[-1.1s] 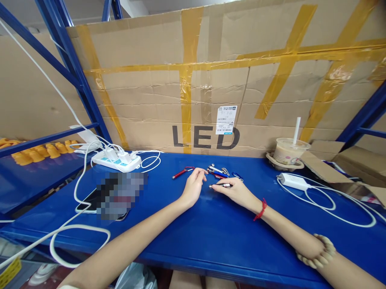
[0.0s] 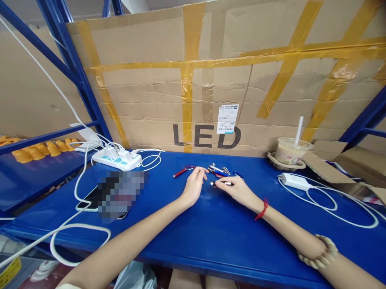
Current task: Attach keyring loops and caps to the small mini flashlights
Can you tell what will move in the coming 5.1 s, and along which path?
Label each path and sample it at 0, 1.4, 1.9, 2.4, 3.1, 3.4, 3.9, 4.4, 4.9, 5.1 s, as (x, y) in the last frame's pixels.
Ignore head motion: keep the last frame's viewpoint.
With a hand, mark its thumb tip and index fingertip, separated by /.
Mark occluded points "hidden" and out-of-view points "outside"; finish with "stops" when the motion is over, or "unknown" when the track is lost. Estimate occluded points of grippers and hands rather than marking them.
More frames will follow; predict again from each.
black mini flashlight: (223, 184) (216, 184) (211, 180) (226, 186) (226, 186) (221, 189) (208, 188) (184, 176) (176, 178) (175, 179)
red mini flashlight body: (219, 176) (219, 176) (219, 176) (219, 176) (219, 176) (220, 176) (221, 177) (223, 178) (226, 181) (222, 180)
left hand: (204, 169)/(209, 174) (215, 177)/(215, 179) (207, 176)/(210, 180) (201, 165)/(204, 179) (207, 174)/(209, 177) (209, 181)/(215, 181) (216, 191)/(209, 183) (193, 175)/(190, 173) (184, 174)/(184, 167) (199, 174)/(200, 172)
right hand: (215, 181)/(213, 188) (217, 178)/(217, 191) (218, 179)/(216, 183) (224, 185)/(215, 180) (223, 183)/(214, 177) (219, 184)/(218, 183) (216, 189)/(208, 176) (226, 178)/(222, 174) (225, 181)/(223, 179) (223, 181)/(220, 179)

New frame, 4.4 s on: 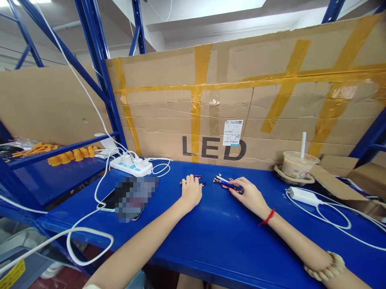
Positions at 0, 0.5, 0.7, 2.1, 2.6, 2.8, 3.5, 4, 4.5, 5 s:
black mini flashlight: (192, 184) (185, 185) stops
red mini flashlight body: (228, 187) (232, 190) (227, 189) (212, 187) (212, 188) (212, 188) (215, 188) (220, 189) stops
left hand: (201, 183)/(197, 182) (191, 182)/(192, 176) (206, 183)/(206, 181) (216, 189)/(215, 188) (218, 187)/(214, 188) (218, 187)/(214, 190) (219, 188)/(217, 190) (222, 191)/(220, 193) stops
right hand: (231, 188)/(228, 184) (231, 191)/(229, 189) (229, 191)/(226, 189) (234, 192)/(234, 190) (229, 193)/(232, 192) (233, 191)/(232, 195) (231, 190)/(229, 192) (228, 192)/(226, 193) (229, 185)/(224, 184) (226, 191)/(222, 191)

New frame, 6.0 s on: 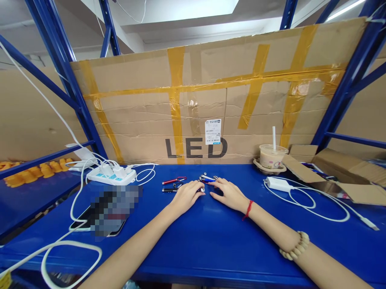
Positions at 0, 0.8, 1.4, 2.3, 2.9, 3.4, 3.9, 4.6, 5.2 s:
right hand: (211, 193)/(208, 184) (212, 191)/(212, 192) (209, 190)/(208, 190) (209, 188)/(209, 186) (218, 188)/(215, 189) (214, 192)/(212, 189) (212, 189)/(212, 190) (207, 190)/(207, 192) (217, 178)/(216, 181)

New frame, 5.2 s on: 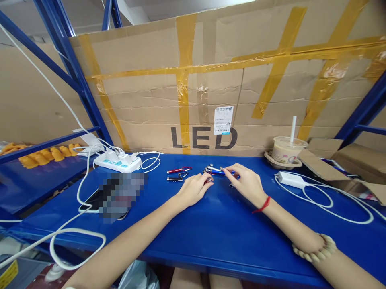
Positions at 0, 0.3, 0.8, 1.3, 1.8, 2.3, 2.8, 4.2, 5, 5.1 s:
right hand: (226, 170)/(224, 173) (226, 175)/(228, 180) (223, 181)/(220, 180) (223, 182)/(218, 180) (223, 180)/(219, 179) (221, 182)/(220, 183) (221, 183)/(219, 183) (216, 177)/(218, 178) (214, 181)/(216, 183) (214, 181)/(217, 184)

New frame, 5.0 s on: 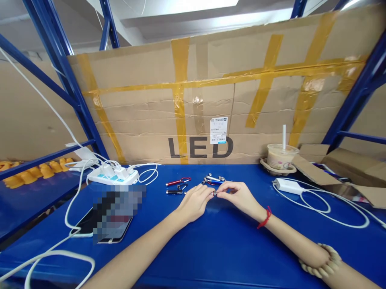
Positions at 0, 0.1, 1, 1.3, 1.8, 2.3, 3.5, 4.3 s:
left hand: (213, 193)/(215, 192) (213, 193)/(216, 193) (213, 191)/(218, 189) (216, 195)/(221, 196) (215, 200)/(220, 202) (216, 199)/(219, 197) (214, 193)/(215, 191) (216, 194)/(213, 190)
right hand: (216, 191)/(218, 193) (216, 192)/(219, 194) (218, 190)/(218, 187) (220, 193)/(220, 198) (219, 200)/(226, 204) (218, 195)/(225, 200) (220, 185)/(219, 188) (231, 186)/(229, 179)

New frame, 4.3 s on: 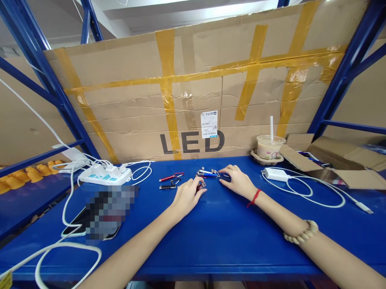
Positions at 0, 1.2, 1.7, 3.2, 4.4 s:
red mini flashlight body: (200, 185) (207, 196) (207, 196) (207, 187) (207, 187)
left hand: (205, 188)/(203, 184) (212, 199)/(206, 200) (212, 199)/(207, 200) (200, 187)/(198, 188) (169, 183)/(172, 181)
right hand: (221, 179)/(219, 174) (208, 188)/(203, 183) (207, 188)/(202, 182) (233, 169)/(232, 166) (256, 172)/(250, 170)

